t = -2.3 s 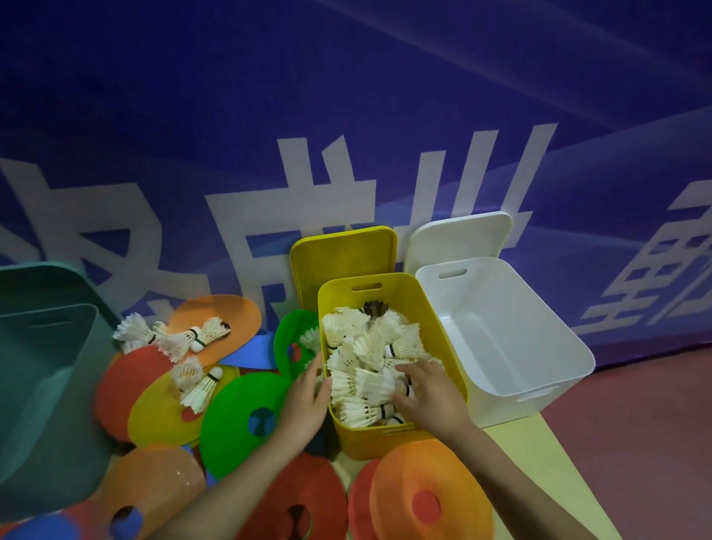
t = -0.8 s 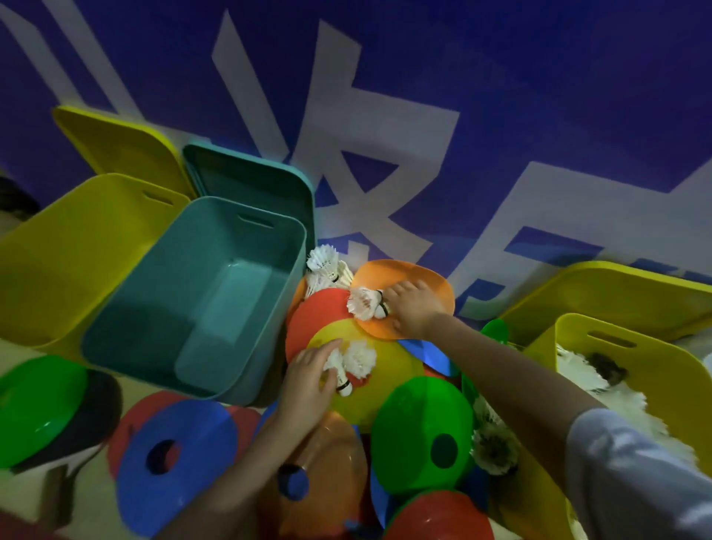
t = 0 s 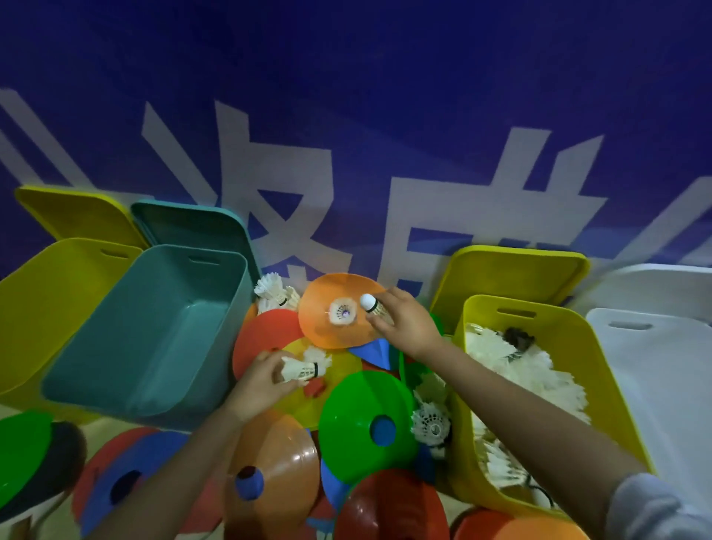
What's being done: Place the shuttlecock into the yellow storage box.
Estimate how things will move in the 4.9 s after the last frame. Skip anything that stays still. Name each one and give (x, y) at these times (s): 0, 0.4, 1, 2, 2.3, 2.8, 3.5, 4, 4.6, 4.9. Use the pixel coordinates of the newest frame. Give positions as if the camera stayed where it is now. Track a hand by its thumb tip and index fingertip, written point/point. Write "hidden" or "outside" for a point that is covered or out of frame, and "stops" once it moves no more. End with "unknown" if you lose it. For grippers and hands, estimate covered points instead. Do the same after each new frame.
white shuttlecock: (298, 370) (405, 358) (516, 414) (521, 441) hidden hidden hidden hidden hidden hidden
white shuttlecock: (375, 306) (508, 336) (585, 426) (577, 420) hidden hidden hidden hidden hidden hidden
white shuttlecock: (343, 312) (343, 312) (343, 312) (343, 312) (343, 312) (343, 312) (341, 310) (390, 316) (590, 395) (608, 367)
white shuttlecock: (317, 359) (317, 359) (317, 359) (317, 359) (317, 359) (317, 359) (317, 364) (344, 349) (526, 364) (517, 371)
left hand: (298, 386)/(298, 363) (403, 370)/(400, 338) (518, 421)/(505, 391) (505, 429)/(501, 392) (412, 402)/(414, 380) (317, 368)/(314, 348) (323, 365)/(325, 341) (346, 350)/(346, 326) (536, 373)/(534, 337) (509, 393)/(515, 377)
right hand: (367, 314)/(370, 299) (503, 340)/(499, 338) (586, 434)/(600, 412) (592, 421)/(583, 396) (496, 386)/(484, 372) (366, 333)/(368, 316) (354, 297)/(351, 304) (407, 308)/(405, 304) (622, 399)/(616, 386) (644, 370)/(635, 361)

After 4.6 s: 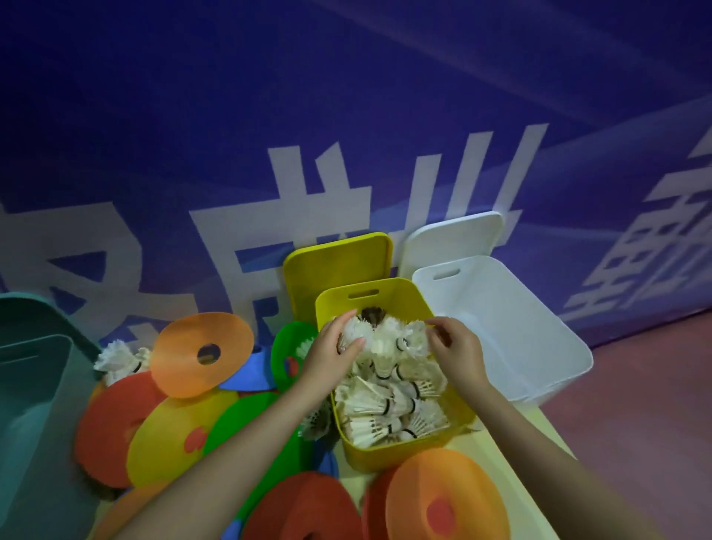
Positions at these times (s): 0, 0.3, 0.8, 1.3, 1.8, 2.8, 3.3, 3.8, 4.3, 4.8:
white shuttlecock: (414, 337) (420, 311) (412, 314) (405, 317) stops
white shuttlecock: (356, 333) (354, 342) (350, 355) (347, 367) (347, 367) hidden hidden hidden hidden hidden
white shuttlecock: (116, 359) (116, 359) (116, 359) (116, 359) (116, 359) (137, 357) (155, 342) (287, 311) (351, 303) (343, 308)
black shuttlecock: (315, 422) (315, 422) (315, 422) (315, 422) (315, 422) (283, 373) (282, 362) (380, 340) (423, 341) (419, 346)
white shuttlecock: hidden hidden hidden hidden hidden hidden (289, 342) (384, 322) (425, 325) (422, 329)
orange disc cone: (204, 354) (204, 354) (204, 354) (204, 354) (204, 354) (204, 354) (217, 356) (267, 352) stops
left hand: (364, 337)/(357, 309) (361, 363)/(365, 348) (353, 355)/(355, 348) (329, 355)/(331, 337) (188, 427)/(188, 405) (128, 361)/(128, 343) (146, 343)/(153, 326) (272, 304)/(279, 287) (338, 297)/(340, 279) (355, 317)/(355, 312)
right hand: (430, 331)/(425, 324) (439, 304)/(433, 299) (407, 307)/(407, 313) (379, 334)/(371, 320) (282, 384)/(277, 378) (274, 385)/(283, 361) (281, 364)/(295, 325) (383, 340)/(401, 313) (432, 340)/(448, 319) (433, 348)/(445, 322)

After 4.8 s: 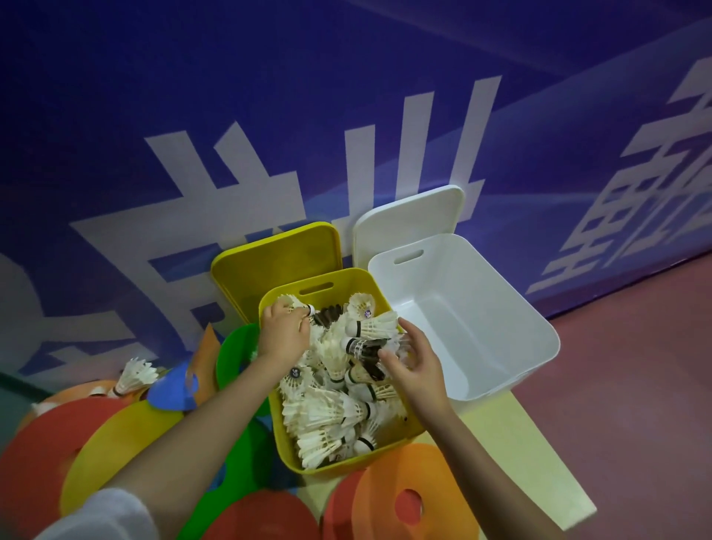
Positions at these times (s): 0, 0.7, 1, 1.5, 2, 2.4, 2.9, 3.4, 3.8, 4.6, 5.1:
black shuttlecock: (368, 349) (358, 388) (390, 339) (365, 326) (362, 318) stops
white shuttlecock: (374, 326) (351, 358) (315, 372) (311, 382) hidden hidden hidden hidden hidden hidden hidden
white shuttlecock: (136, 375) (136, 375) (136, 375) (136, 375) (136, 375) (136, 375) (136, 375) (136, 375) (137, 371) (134, 355) (261, 326)
white shuttlecock: (250, 415) (250, 415) (250, 415) (250, 415) (250, 415) (250, 415) (250, 415) hidden hidden (227, 395) (319, 385)
left hand: (303, 318)/(306, 311) (336, 371)/(336, 345) (302, 382)/(302, 358) (298, 379)/(299, 364) (313, 392)/(317, 369) (307, 386)/(319, 370) (207, 401)/(215, 386) (106, 403)/(105, 387) (136, 378)/(127, 354) (140, 362)/(122, 335) (267, 339)/(253, 309)
right hand: (380, 352)/(395, 320) (373, 386)/(377, 353) (406, 346)/(409, 329) (357, 340)/(370, 306) (375, 413)/(381, 377) (366, 420)/(363, 422) (298, 376)/(292, 364) (239, 401)/(250, 382) (259, 385)/(263, 384) (231, 385)/(226, 368) (335, 372)/(329, 357)

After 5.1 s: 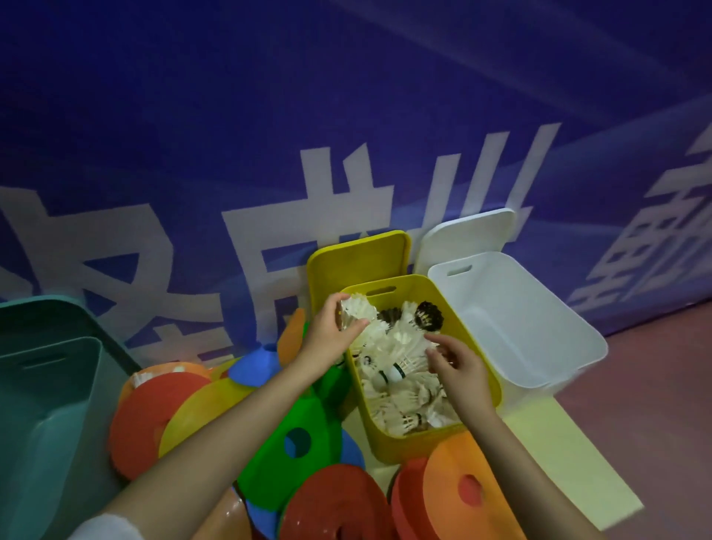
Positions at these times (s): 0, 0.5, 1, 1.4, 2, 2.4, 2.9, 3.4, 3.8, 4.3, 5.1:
white shuttlecock: (357, 311) (376, 335) hidden hidden hidden hidden hidden hidden hidden hidden hidden
white shuttlecock: (409, 362) (471, 336) (462, 361) (456, 365) hidden hidden hidden hidden hidden hidden hidden
pair of white shuttlecocks: (144, 379) (144, 379) (144, 379) (144, 379) (144, 379) (144, 379) (164, 368) (176, 379) (174, 358) (244, 328) (380, 339)
white shuttlecock: (330, 348) (330, 348) (330, 348) (330, 348) (330, 348) (330, 348) (330, 348) (327, 360) (325, 370) (334, 363) (423, 307)
left hand: (368, 319)/(352, 295) (370, 336)/(368, 330) (393, 338)/(381, 317) (402, 345)/(388, 323) (385, 344)/(376, 321) (279, 362)/(285, 347) (161, 365)/(155, 358) (164, 381)/(163, 386) (163, 366)/(167, 362) (223, 327)/(231, 319) (370, 334)/(375, 329)
right hand: (427, 349)/(423, 336) (487, 325)/(478, 316) (450, 362)/(454, 340) (455, 372)/(458, 346) (452, 365)/(449, 349) (377, 351)/(370, 341) (317, 370)/(310, 373) (323, 350)/(320, 363) (323, 376)/(321, 380) (343, 368)/(337, 354) (434, 296)/(427, 292)

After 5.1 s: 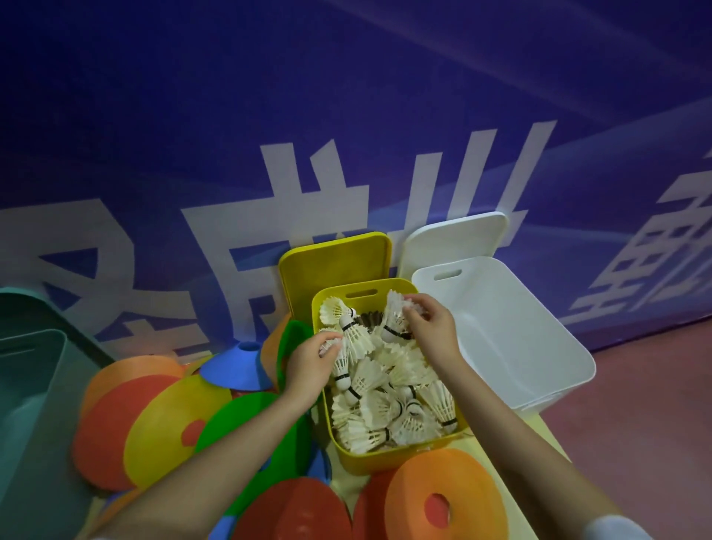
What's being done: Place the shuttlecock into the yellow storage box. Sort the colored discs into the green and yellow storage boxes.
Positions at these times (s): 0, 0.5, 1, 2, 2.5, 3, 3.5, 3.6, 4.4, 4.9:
pair of white shuttlecocks: (348, 347) (348, 338) (352, 357) (363, 356) (357, 368) (337, 365) stops
white shuttlecock: (395, 316) (371, 310) (369, 317) stops
red disc cone: (293, 514) (293, 514) (293, 514) (293, 514) (293, 514) (293, 514) (293, 514) (293, 514) outside outside
left hand: (338, 342)/(344, 336) (338, 326)/(335, 309) (348, 340)/(343, 322) (358, 346)/(346, 321) (344, 359)/(347, 336) (309, 370)/(314, 357) (240, 525)/(246, 501) outside/(240, 519) outside/(238, 531) outside/(233, 522)
right hand: (406, 305)/(399, 300) (379, 310)/(386, 283) (359, 354)/(359, 322) (405, 344)/(396, 339) (409, 342)/(403, 325) (376, 382)/(363, 374) (315, 534)/(318, 508) outside/(324, 522) outside/(335, 502) outside/(360, 501)

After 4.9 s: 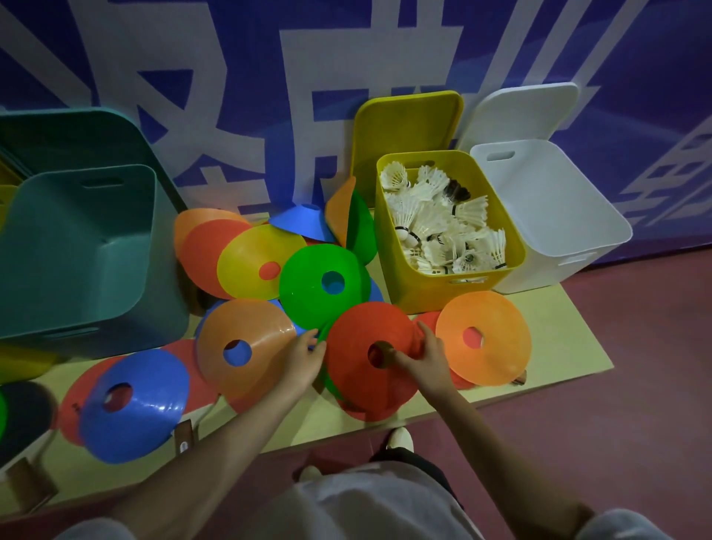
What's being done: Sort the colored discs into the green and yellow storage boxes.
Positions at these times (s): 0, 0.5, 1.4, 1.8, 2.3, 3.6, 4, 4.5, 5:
red disc cone: (375, 355) (407, 303) (295, 271) (281, 271) (302, 259) (221, 227) (186, 234) (99, 251) (138, 278)
green disc cone: (327, 362) (317, 333) (208, 300) (215, 300) (218, 299) (55, 242) (100, 267) outside outside
left hand: (323, 340)/(316, 328) (304, 303)/(310, 287) (211, 322)/(214, 315) (187, 333)/(151, 323) (193, 329)/(183, 310) (15, 260)/outside (91, 260)/(96, 253) (4, 241)/outside (3, 253)/outside
right hand: (389, 350)/(417, 321) (424, 318)/(468, 279) (300, 273)/(315, 233) (301, 270)/(297, 260) (353, 287)/(348, 272) (265, 229)/(272, 206) (227, 240)/(234, 220) (120, 227)/(118, 192) (150, 275)/(161, 270)

